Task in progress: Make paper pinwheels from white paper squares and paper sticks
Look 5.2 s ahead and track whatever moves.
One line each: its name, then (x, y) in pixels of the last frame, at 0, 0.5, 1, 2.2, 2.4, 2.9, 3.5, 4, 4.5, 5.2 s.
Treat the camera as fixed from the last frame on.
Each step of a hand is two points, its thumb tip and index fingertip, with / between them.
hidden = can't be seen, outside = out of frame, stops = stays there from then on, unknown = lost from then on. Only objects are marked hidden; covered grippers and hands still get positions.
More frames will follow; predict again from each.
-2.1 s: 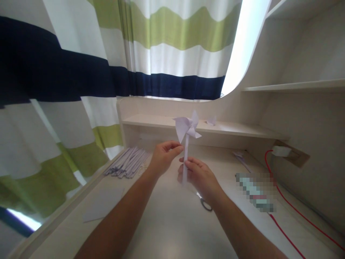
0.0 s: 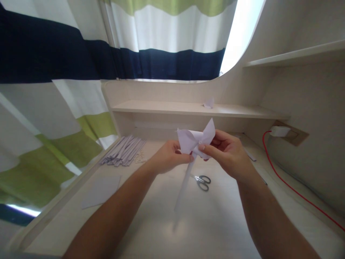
left hand: (196, 160)/(197, 158) (194, 160)/(195, 160) (202, 157)/(202, 150) (197, 151)/(194, 148) (197, 150)/(194, 148) (200, 153)/(197, 147) (187, 143)/(185, 142) (185, 146)/(189, 146) (183, 147)/(186, 148) (187, 151)/(195, 149)
right hand: (198, 147)/(197, 140) (197, 149)/(200, 142) (198, 146)/(204, 141) (195, 147)/(198, 147) (196, 148)/(198, 147) (195, 150)/(197, 146) (198, 148)/(199, 145) (197, 150)/(196, 145) (198, 148)/(197, 145) (197, 151)/(198, 148)

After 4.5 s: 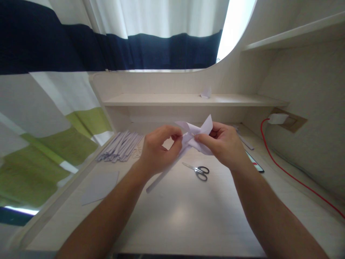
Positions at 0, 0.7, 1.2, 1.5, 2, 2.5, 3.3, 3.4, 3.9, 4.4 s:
left hand: (180, 138)/(182, 139) (184, 142)/(191, 139) (185, 140)/(189, 139) (186, 140)/(191, 140) (187, 141)/(192, 143) (184, 139)/(191, 144) (187, 140)/(188, 141) (187, 140)/(188, 141) (187, 142)/(190, 143) (181, 137)/(177, 140)

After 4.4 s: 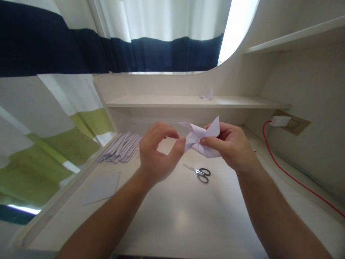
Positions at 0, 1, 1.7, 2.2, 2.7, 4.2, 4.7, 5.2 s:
white paper pinwheel on a stick: (198, 140) (196, 141) (195, 140) (195, 144) (194, 144) (193, 141) (192, 141) (203, 133)
left hand: (184, 138)/(181, 140) (198, 144)/(196, 139) (195, 140)/(193, 137) (198, 150)/(192, 142) (200, 146)/(194, 142) (202, 152)/(197, 138) (204, 149)/(197, 139) (196, 143)/(198, 140)
right hand: (199, 141)/(200, 136) (198, 146)/(199, 139) (196, 145)/(196, 140) (195, 150)/(195, 142) (194, 151)/(197, 142) (194, 144)/(200, 134) (195, 144)/(198, 131) (205, 135)/(209, 122)

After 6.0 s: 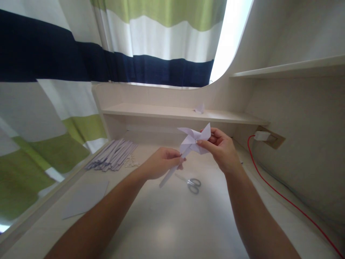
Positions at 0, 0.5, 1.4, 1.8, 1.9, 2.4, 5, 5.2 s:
white paper pinwheel on a stick: (195, 142) (193, 139) (187, 138) (194, 138) (194, 140) (222, 140) stops
left hand: (184, 159)/(183, 168) (183, 156)/(183, 162) (193, 157)/(192, 158) (196, 172)/(192, 164) (191, 176)/(187, 169) (166, 175)/(165, 174) (162, 173)/(160, 175) (162, 173)/(160, 176)
right hand: (197, 141)/(200, 133) (198, 141)/(203, 128) (185, 185)/(186, 188) (200, 189)/(201, 193) (208, 187)/(209, 191) (234, 174)/(235, 172) (228, 149)/(230, 147) (232, 152)/(236, 150)

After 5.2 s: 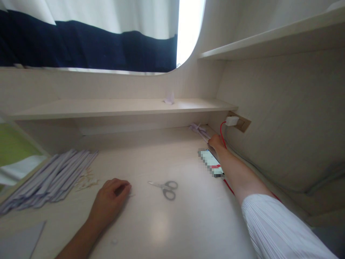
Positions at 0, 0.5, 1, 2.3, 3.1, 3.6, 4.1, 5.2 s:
black-handled scissors: (165, 189) (165, 189) (165, 189) (160, 176) (162, 179) (163, 179) (162, 181) (164, 182)
white paper square: (20, 243) (20, 243) (20, 243) (20, 243) (20, 243) (20, 243) (24, 247) (31, 243)
left hand: (130, 186)/(129, 188) (130, 186)/(129, 188) (128, 185)/(129, 189) outside outside outside outside outside

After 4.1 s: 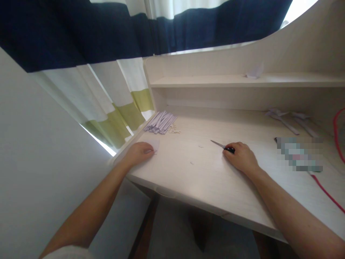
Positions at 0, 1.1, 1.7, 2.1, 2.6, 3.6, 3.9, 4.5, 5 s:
white paper square: (151, 147) (152, 147) (152, 147) (153, 136) (214, 122) (237, 104) (236, 104) (248, 105) (252, 107)
small wooden stick piece: (201, 147) hidden (176, 136) (175, 132) hidden hidden hidden hidden hidden
left hand: (154, 151)/(154, 151) (153, 150)/(153, 151) (152, 149)/(152, 151) (150, 136)/(151, 136) (196, 122)/(198, 121) (226, 88)/(225, 94) (229, 95)/(230, 100) (241, 100)/(241, 104) (247, 103)/(248, 105)
right hand: (227, 150)/(226, 148) (190, 160)/(189, 163) (175, 135)/(177, 131) (190, 137)/(189, 133) (231, 137)/(230, 112) (256, 111)/(255, 103) (257, 105)/(258, 101) (273, 95)/(275, 97) (276, 95)/(283, 96)

